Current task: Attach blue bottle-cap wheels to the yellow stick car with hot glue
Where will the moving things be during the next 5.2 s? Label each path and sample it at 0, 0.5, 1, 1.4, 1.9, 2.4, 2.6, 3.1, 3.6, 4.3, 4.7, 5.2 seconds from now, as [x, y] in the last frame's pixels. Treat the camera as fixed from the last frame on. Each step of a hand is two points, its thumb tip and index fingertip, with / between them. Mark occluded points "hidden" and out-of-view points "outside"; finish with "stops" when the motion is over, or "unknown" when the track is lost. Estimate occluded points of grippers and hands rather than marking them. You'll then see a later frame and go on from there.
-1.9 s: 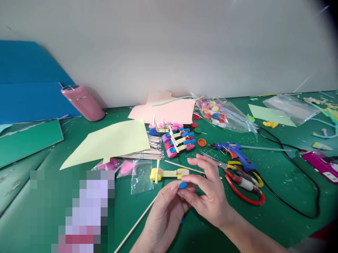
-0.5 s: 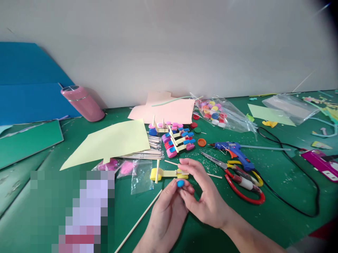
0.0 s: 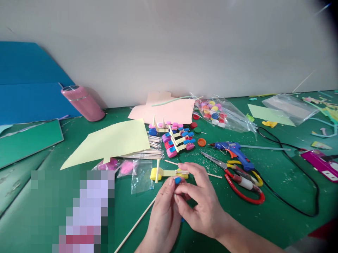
small blue clay piece: [178, 181] [179, 181] [178, 181] [179, 181] [178, 181] [179, 181] [178, 180] [177, 181] [185, 185] [181, 185] [180, 184] [184, 183]
left hand: [176, 180]/[181, 180] [176, 180]/[181, 179] [174, 177]/[184, 181] [177, 180]/[180, 180] [175, 179]/[183, 181] [176, 178]/[181, 179] [177, 181]/[181, 179] [175, 178]/[184, 182] [179, 182]/[186, 182] [186, 185]/[186, 188] [185, 186]/[185, 188] [178, 181]/[186, 188]
right hand: [181, 196]/[177, 196] [184, 191]/[182, 195] [193, 183]/[192, 178] [182, 195]/[179, 195] [194, 183]/[191, 185] [182, 193]/[178, 193] [183, 191]/[179, 194] [195, 183]/[194, 190] [184, 190]/[179, 182] [183, 190]/[179, 177] [183, 191]/[178, 178] [183, 188]/[180, 180]

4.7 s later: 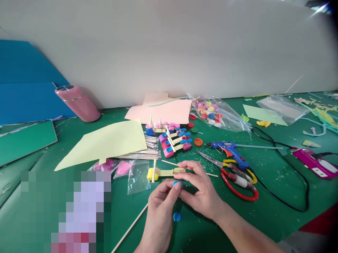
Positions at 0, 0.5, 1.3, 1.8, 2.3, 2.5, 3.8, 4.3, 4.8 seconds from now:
left hand: [181, 185]/[182, 187] [174, 181]/[182, 187] [184, 186]/[185, 187] [179, 183]/[186, 187] [181, 183]/[184, 184] [178, 181]/[184, 183] [176, 180]/[183, 184] [180, 182]/[185, 187] [179, 182]/[183, 185]

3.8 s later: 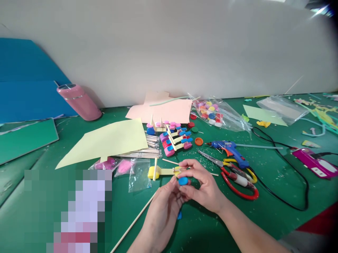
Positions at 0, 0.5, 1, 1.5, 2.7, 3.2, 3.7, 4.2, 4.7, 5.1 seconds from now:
left hand: [177, 178]/[184, 182] [181, 179]/[186, 184] [180, 180]/[184, 183] [181, 182]/[183, 184] [179, 182]/[187, 182] [180, 181]/[186, 181] [178, 179]/[186, 179] [182, 181]/[187, 183] [180, 179]/[186, 184] [183, 182]/[185, 183]

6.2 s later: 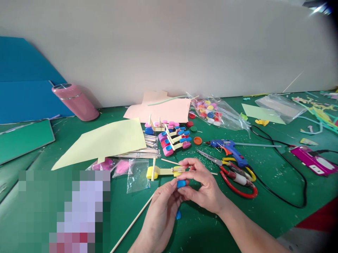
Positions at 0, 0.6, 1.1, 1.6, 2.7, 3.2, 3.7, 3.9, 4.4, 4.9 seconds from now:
left hand: [179, 180]/[184, 183] [181, 182]/[187, 185] [184, 185]/[188, 184] [180, 181]/[187, 185] [180, 182]/[185, 188] [179, 181]/[184, 187] [180, 182]/[184, 186] [179, 182]/[183, 185] [181, 182]/[184, 185] [184, 183]/[184, 194]

